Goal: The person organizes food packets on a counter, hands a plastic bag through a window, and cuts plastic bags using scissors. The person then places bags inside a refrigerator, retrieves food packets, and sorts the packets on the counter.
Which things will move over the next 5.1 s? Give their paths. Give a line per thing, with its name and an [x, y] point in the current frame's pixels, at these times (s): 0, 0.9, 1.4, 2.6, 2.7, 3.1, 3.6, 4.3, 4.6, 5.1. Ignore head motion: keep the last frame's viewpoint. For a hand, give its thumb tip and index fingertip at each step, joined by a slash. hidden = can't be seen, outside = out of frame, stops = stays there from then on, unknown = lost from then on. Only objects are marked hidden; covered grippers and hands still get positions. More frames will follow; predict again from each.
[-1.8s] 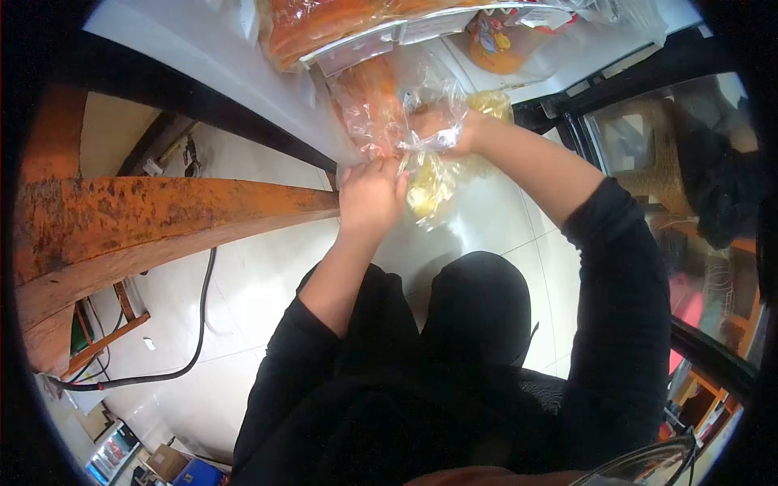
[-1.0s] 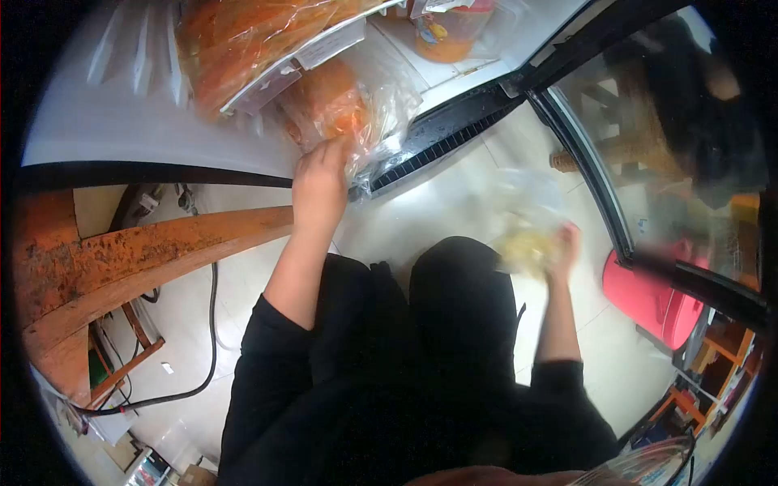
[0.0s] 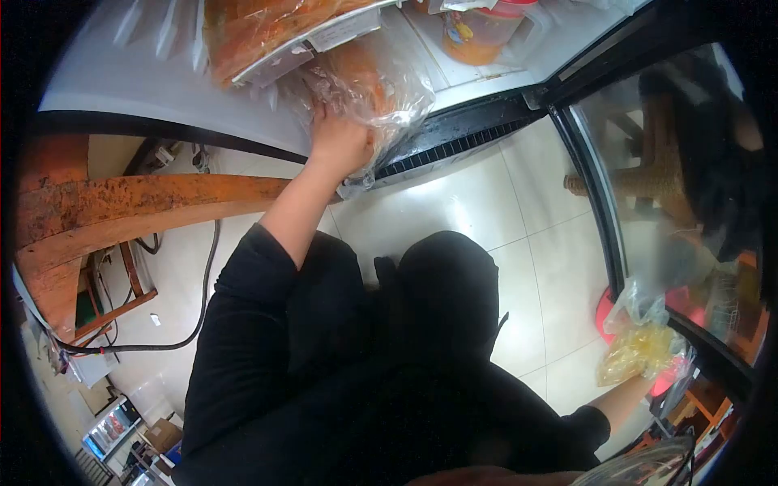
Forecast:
crumpled clear plastic bag with yellow residue: [638, 343] [599, 360] [599, 361] [587, 447] [562, 451] outside outside outside [640, 483] [669, 432]
bunch of orange food packets: hidden [372, 76] [317, 63] hidden hidden hidden hidden hidden hidden hidden
large clear plastic bag of orange packets: [365, 91] [502, 9] hidden hidden hidden hidden hidden hidden hidden hidden
left hand: [363, 128]/[362, 106] [371, 81]/[349, 68] [332, 58]/[310, 52] unknown
right hand: [669, 347]/[677, 344] [638, 359]/[649, 354] [636, 360]/[648, 354] [633, 433]/[650, 396] [616, 430]/[633, 395] outside outside outside outside/[638, 485] [663, 445]/[663, 441]

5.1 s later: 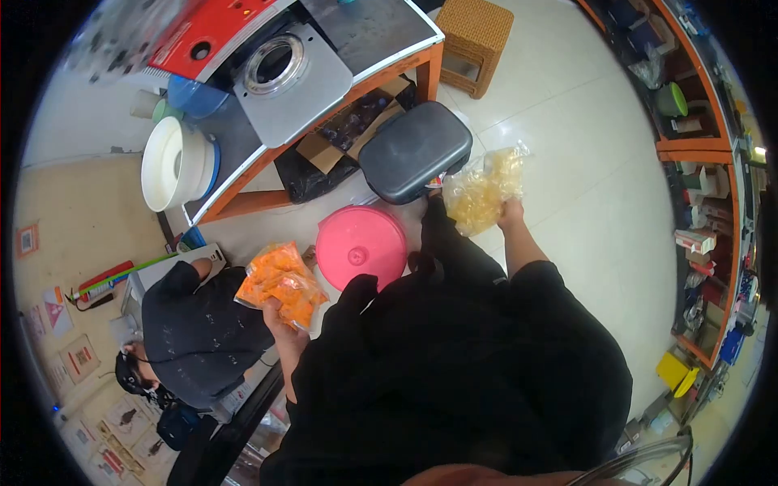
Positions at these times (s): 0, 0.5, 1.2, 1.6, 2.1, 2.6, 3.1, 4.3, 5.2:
crumpled clear plastic bag with yellow residue: [484, 190] [445, 158] hidden hidden hidden hidden hidden hidden hidden
bunch of orange food packets: [281, 283] [330, 241] [365, 226] [357, 244] [388, 236] [660, 115] [711, 79] hidden hidden
dark gray pedal bin lid: [415, 151] [407, 147] [400, 176] [400, 160] [417, 160] [417, 160] hidden hidden hidden
left hand: [271, 301]/[281, 272] [324, 247]/[337, 233] [363, 218]/[363, 222] [355, 237]/[357, 237] [384, 243]/[384, 231] [665, 117]/[655, 102] [713, 81]/[710, 75] unknown
right hand: [503, 196]/[501, 188] [437, 159]/[451, 148] [414, 143]/[416, 136] [422, 143]/[421, 138] [506, 223]/[500, 214] [674, 226]/[668, 221] unknown

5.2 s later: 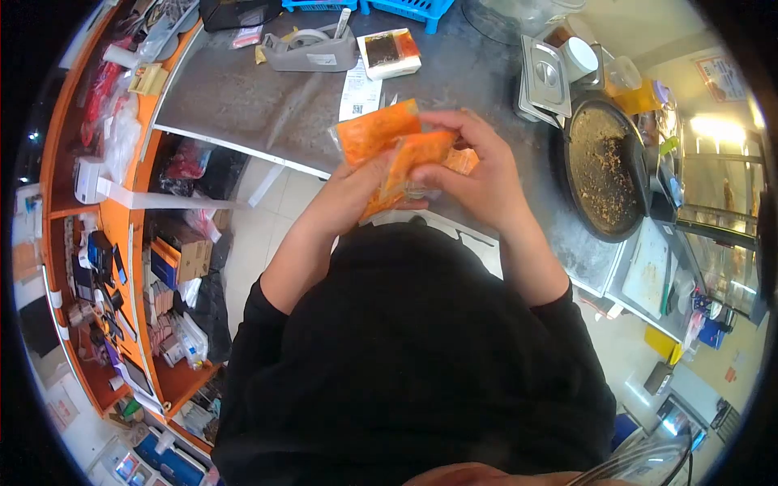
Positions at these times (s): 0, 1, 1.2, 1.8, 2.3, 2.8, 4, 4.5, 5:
bunch of orange food packets: [387, 148] [343, 64] [356, 71] [352, 87] [327, 96] [370, 135] [352, 80] [368, 86] [320, 57]
small stack of orange food packets: [461, 160] [461, 160] [461, 160] [461, 160] [458, 134] stops
single orange food packet: hidden hidden hidden hidden hidden hidden [314, 278] [409, 93] hidden
left hand: [390, 143]/[409, 132] [330, 34]/[368, 40] [340, 47]/[364, 49] [335, 61]/[377, 62] [320, 82]/[343, 72] [375, 117]/[391, 114] [345, 68]/[371, 50] [373, 89]/[387, 65] [331, 69]/[342, 60]
right hand: [421, 178]/[429, 120] [461, 65]/[459, 65] [425, 75]/[432, 72] [381, 87]/[395, 87] [468, 136]/[491, 135] [389, 133]/[391, 125] [470, 300]/[477, 290] [398, 95]/[412, 81] [323, 157]/[341, 140]

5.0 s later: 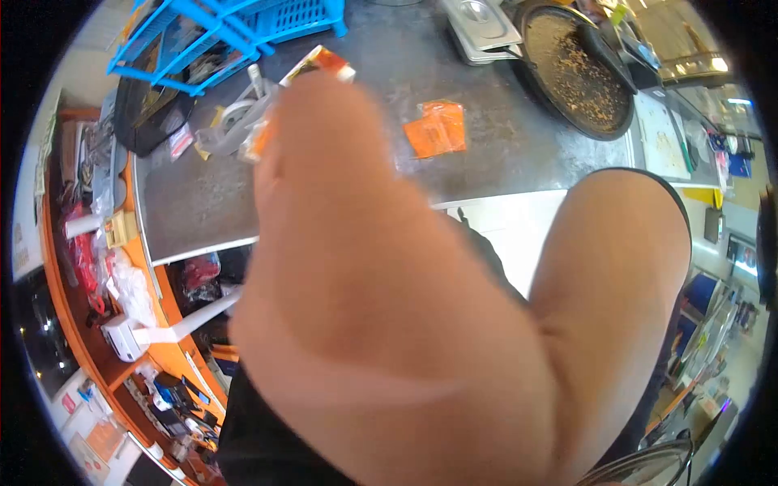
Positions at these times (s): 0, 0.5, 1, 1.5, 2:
bunch of orange food packets: [258, 139] [269, 157] [283, 159] [290, 170] [308, 164]
small stack of orange food packets: [435, 130] [433, 131] [440, 125] [440, 126] [391, 110]
left hand: [276, 144]/[280, 126] [252, 151]/[262, 138] [272, 151]/[278, 136] [281, 160]/[283, 143] [295, 151]/[305, 139]
right hand: [333, 261]/[340, 238] [432, 114]/[455, 113] [443, 136]/[470, 122] [445, 128]/[444, 101] [391, 110]/[391, 107]

